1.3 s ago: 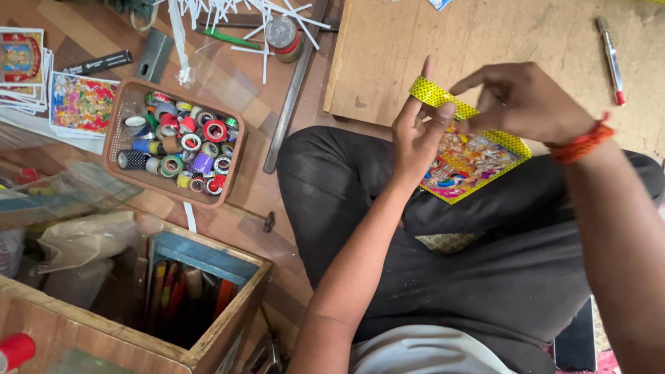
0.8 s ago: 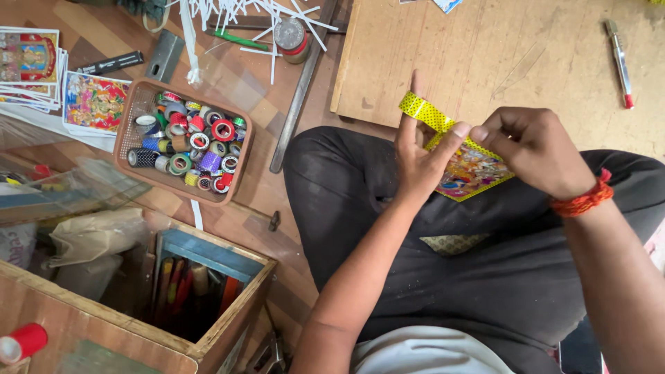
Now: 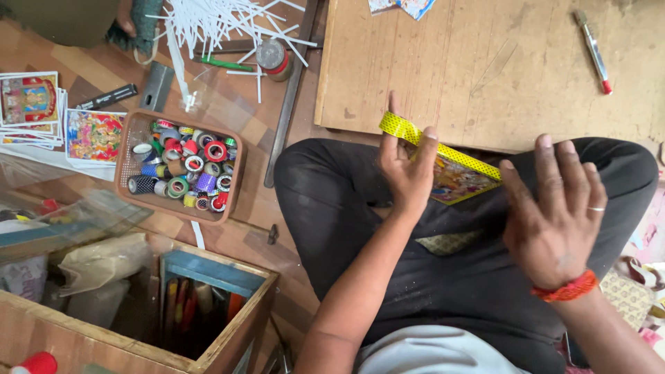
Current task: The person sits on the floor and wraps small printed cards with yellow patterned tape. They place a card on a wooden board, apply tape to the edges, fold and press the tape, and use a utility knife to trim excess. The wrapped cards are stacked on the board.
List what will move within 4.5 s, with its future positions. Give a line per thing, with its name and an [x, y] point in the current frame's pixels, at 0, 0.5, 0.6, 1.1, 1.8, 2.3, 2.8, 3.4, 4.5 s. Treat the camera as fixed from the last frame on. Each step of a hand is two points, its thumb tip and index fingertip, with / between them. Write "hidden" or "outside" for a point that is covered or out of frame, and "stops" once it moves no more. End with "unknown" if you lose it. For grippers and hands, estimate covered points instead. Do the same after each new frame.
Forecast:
colorful picture card with yellow taped edges: [457, 177] [442, 191] [443, 194] [449, 197] [453, 196] [459, 193] [460, 192] [463, 181] [457, 196]
yellow patterned tape roll: [393, 125] [363, 162] [361, 167] [362, 169] [363, 169] [365, 164] [364, 167] [402, 158] [387, 157]
small clear glass piece: [497, 64] hidden hidden hidden [455, 83] [407, 118] hidden hidden [455, 110]
left hand: [429, 132]/[392, 99] [414, 176]/[365, 137] [417, 184]/[363, 141] [424, 190]/[363, 141] [425, 187]/[364, 141] [427, 184]/[366, 138] [427, 185]/[361, 140] [462, 181]/[406, 132] [443, 194]/[390, 129]
right hand: [515, 189]/[505, 163] [470, 68]/[506, 34] [481, 66]/[509, 30] [488, 76]/[497, 38] [462, 88]/[464, 67] [409, 145]/[414, 120] [429, 126]/[440, 102] [485, 188]/[488, 159] [486, 202]/[478, 182]

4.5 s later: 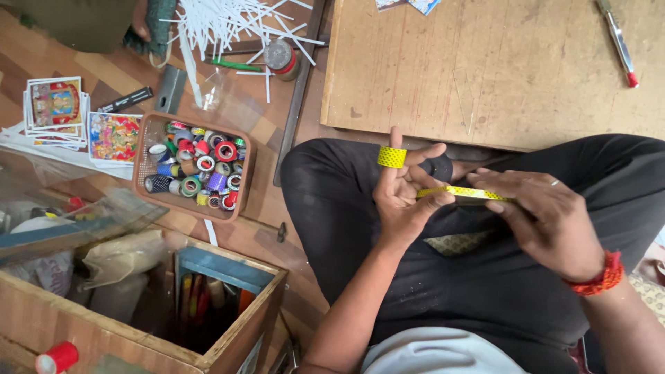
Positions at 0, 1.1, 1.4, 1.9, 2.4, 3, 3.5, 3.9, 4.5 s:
colorful picture card with yellow taped edges: [468, 195] [455, 183] [438, 154] outside outside stops
yellow patterned tape roll: [392, 157] [378, 141] [355, 115] [339, 74] [349, 51] [357, 48] [357, 48] [357, 48] hidden
plain brown backing board: hidden hidden outside outside outside outside outside outside [373, 115]
left hand: [449, 195]/[397, 128] [426, 174]/[384, 115] [382, 126]/[357, 93] [365, 96]/[343, 95] [379, 73]/[354, 50] outside outside outside [359, 52]/[372, 37]
right hand: [495, 203]/[486, 182] [477, 203]/[514, 153] [489, 186]/[486, 171] outside [491, 111]/[484, 84] [480, 113]/[476, 88] [516, 80]/[524, 65] [582, 65]/[613, 37] unknown

